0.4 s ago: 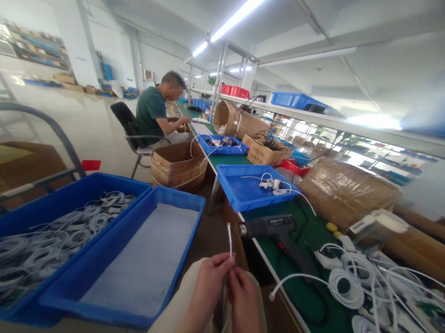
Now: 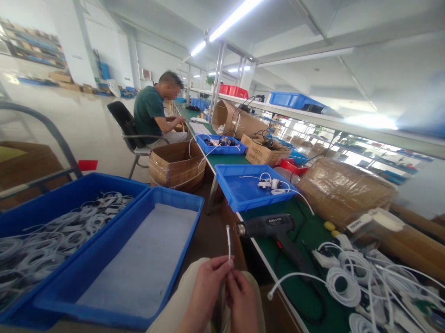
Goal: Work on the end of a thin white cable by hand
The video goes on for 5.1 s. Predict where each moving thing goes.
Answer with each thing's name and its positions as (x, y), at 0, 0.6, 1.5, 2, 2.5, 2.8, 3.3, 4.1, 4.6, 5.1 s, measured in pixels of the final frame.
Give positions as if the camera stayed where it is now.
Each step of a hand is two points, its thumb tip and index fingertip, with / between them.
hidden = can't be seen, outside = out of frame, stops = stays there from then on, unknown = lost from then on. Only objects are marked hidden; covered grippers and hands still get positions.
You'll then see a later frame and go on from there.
thin white cable: (229, 258) (227, 259) (224, 256) stops
left hand: (233, 262)/(234, 258) (230, 265)/(232, 261) (227, 260)/(228, 257) (224, 257)/(227, 255) stops
right hand: (227, 270)/(222, 277) (225, 272)/(220, 281) (224, 266)/(220, 278) (222, 265)/(219, 275) (222, 265)/(214, 282) (218, 266)/(214, 282) (217, 266)/(212, 280) (216, 269)/(214, 285) stops

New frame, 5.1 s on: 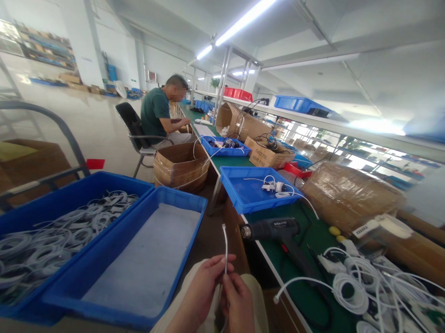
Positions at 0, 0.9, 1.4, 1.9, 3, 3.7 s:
right hand: (222, 272)/(220, 285) (229, 263)/(225, 271) stops

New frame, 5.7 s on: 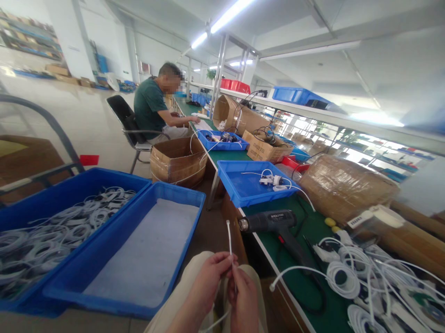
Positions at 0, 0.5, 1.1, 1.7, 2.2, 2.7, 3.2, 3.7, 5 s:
thin white cable: (231, 253) (230, 253) (226, 254) (229, 250) (228, 248) (225, 247) (226, 246) (226, 245) (224, 249)
left hand: (238, 259)/(236, 261) (237, 259)/(235, 262) (232, 256)/(227, 264) (235, 252)/(226, 259) (234, 249)/(224, 256) (233, 245)/(221, 255) (234, 242)/(222, 253) (235, 241)/(223, 252) (230, 248)/(226, 257)
right hand: (234, 263)/(229, 280) (234, 264)/(229, 282) (227, 264)/(221, 279) (229, 264)/(221, 273) (228, 263)/(222, 271) (227, 261)/(222, 272) (227, 258)/(221, 269) (229, 257)/(222, 270) (226, 264)/(222, 277)

